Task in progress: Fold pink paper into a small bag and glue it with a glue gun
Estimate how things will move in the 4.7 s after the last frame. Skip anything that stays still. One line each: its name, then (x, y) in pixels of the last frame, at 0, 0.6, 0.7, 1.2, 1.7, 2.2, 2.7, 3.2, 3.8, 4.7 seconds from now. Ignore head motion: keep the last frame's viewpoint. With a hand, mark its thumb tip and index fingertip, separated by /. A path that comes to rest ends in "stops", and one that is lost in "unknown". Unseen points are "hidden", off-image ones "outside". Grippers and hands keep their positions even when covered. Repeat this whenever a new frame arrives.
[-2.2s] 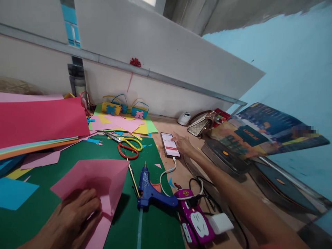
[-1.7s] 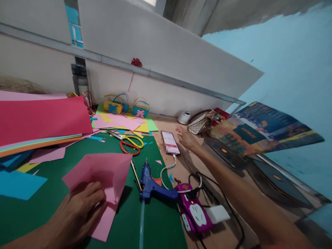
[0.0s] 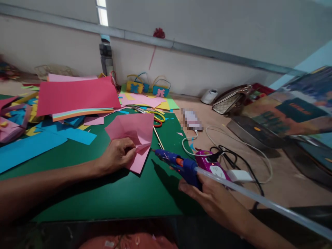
blue hot glue gun: (184, 167) (177, 161) (180, 162) (187, 161) (171, 159) (163, 155) (161, 155) (156, 155) (157, 155) (168, 154)
left hand: (134, 148)/(132, 154) (137, 155)/(136, 154) (140, 158)/(136, 156) (138, 152)/(135, 156) (138, 149)/(134, 155) (137, 148)/(133, 155) (138, 148)/(132, 154) (134, 149)/(134, 154) (134, 149)/(132, 155) (138, 148)/(131, 155)
right hand: (180, 177)/(175, 173) (175, 175)/(172, 171) (176, 178)/(177, 178) (181, 178)/(187, 181) (168, 174)/(164, 164) (164, 170)/(159, 159) (161, 173)/(160, 167) (158, 171)/(156, 169) (159, 171)/(159, 170) (166, 168)/(167, 167)

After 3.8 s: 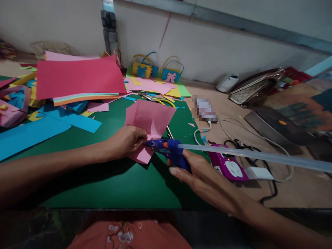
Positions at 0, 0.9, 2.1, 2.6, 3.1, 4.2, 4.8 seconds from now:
folded pink paper bag: (147, 128) (147, 128) (148, 129) (148, 129) (147, 130) (141, 132) (142, 132)
blue hot glue gun: (170, 148) (182, 147) (178, 152) (190, 140) (183, 144) stops
left hand: (143, 139)/(140, 146) (148, 139)/(139, 146) (145, 139)/(143, 144) (144, 143)/(141, 147) (150, 162)/(145, 153) (153, 152)/(143, 155) (141, 159)/(144, 154)
right hand: (171, 166)/(171, 164) (180, 163)/(179, 161) (177, 170)/(173, 164) (212, 150)/(200, 133) (204, 152)/(192, 139) (202, 156)/(193, 143) (201, 156)/(192, 143)

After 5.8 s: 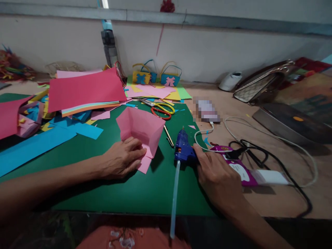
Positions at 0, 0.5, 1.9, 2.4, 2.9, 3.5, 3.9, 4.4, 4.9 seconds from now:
folded pink paper bag: (141, 136) (144, 135) (143, 138) (143, 142) stops
blue hot glue gun: (183, 147) (205, 169) (195, 173) (188, 169) (178, 160) (179, 161) (175, 159) (180, 162) (186, 163)
left hand: (142, 160)/(146, 154) (141, 157)/(144, 151) (156, 147)/(150, 153) (155, 141)/(151, 147) (153, 140)/(151, 146) stops
right hand: (201, 159)/(194, 145) (203, 186)/(195, 182) (191, 190)/(189, 182) (184, 187)/(181, 178) (178, 179)/(175, 171) (181, 178)/(180, 177) (179, 176)/(178, 174) (184, 180)/(185, 182) (187, 182)/(185, 179)

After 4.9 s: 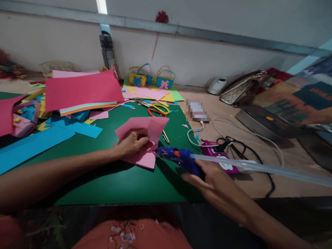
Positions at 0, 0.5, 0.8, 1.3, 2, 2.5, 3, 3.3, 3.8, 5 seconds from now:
blue hot glue gun: (181, 156) (194, 148) (191, 147) (182, 141) (181, 142) stops
left hand: (149, 138)/(147, 143) (148, 149)/(149, 152) (146, 155)/(147, 157) (148, 167)/(152, 154) (152, 158)/(148, 157) (154, 154)/(146, 156) (154, 155)/(148, 156) (147, 163)/(147, 156) (143, 169)/(139, 158) (117, 148)/(130, 143)
right hand: (182, 171)/(181, 169) (194, 158)/(189, 147) (193, 157)/(189, 142) (189, 150)/(185, 135) (188, 152)/(184, 137) (196, 151)/(186, 137) (195, 147)/(185, 136) (197, 147)/(184, 136) (199, 148)/(187, 137) (155, 145)/(155, 148)

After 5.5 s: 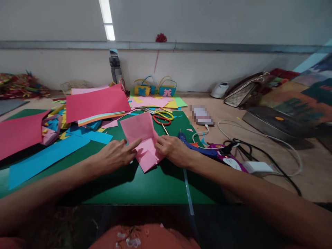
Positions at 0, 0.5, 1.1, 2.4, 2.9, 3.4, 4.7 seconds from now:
folded pink paper bag: (144, 142) (146, 141) (146, 137) (146, 140) (147, 139) (147, 139) (150, 135)
blue hot glue gun: (183, 141) (183, 141) (196, 149) (157, 151) (157, 152) (160, 156) (157, 168)
left hand: (127, 152)/(131, 152) (127, 151)/(132, 154) (129, 146)/(132, 150) (132, 149)/(139, 150) (131, 150)/(140, 148) (134, 148)/(140, 149) (138, 152)/(144, 151)
right hand: (158, 147)/(156, 148) (205, 152)/(191, 141) (195, 156)/(190, 151) (163, 162)/(157, 155) (164, 162)/(157, 155) (171, 165)/(157, 150) (180, 168)/(159, 155)

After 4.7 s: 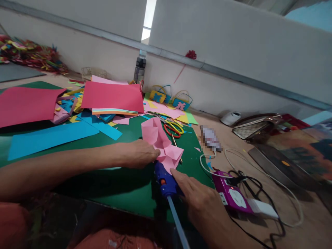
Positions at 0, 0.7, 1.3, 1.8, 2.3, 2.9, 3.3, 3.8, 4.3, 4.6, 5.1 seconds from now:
blue hot glue gun: (165, 181) (168, 172) (165, 181) (180, 173) (172, 168) (175, 170) (181, 171) (200, 161) (188, 159) (191, 158) (191, 158)
left hand: (145, 158)/(151, 158) (145, 156)/(151, 156) (147, 157)/(151, 159) (146, 158)/(150, 159) (148, 155)/(151, 157) (144, 155)/(154, 154) (143, 155)/(153, 154) (135, 148)/(144, 152) (136, 149)/(144, 152) (138, 152)/(147, 153) (140, 150)/(150, 151)
right hand: (188, 188)/(169, 168) (182, 182)/(166, 162) (191, 190)/(170, 169) (191, 185)/(179, 163) (182, 181)/(171, 161) (185, 181)/(173, 161) (192, 182)/(181, 162) (221, 175)/(207, 156) (207, 171)/(195, 158) (183, 174)/(177, 164) (163, 163)/(158, 152)

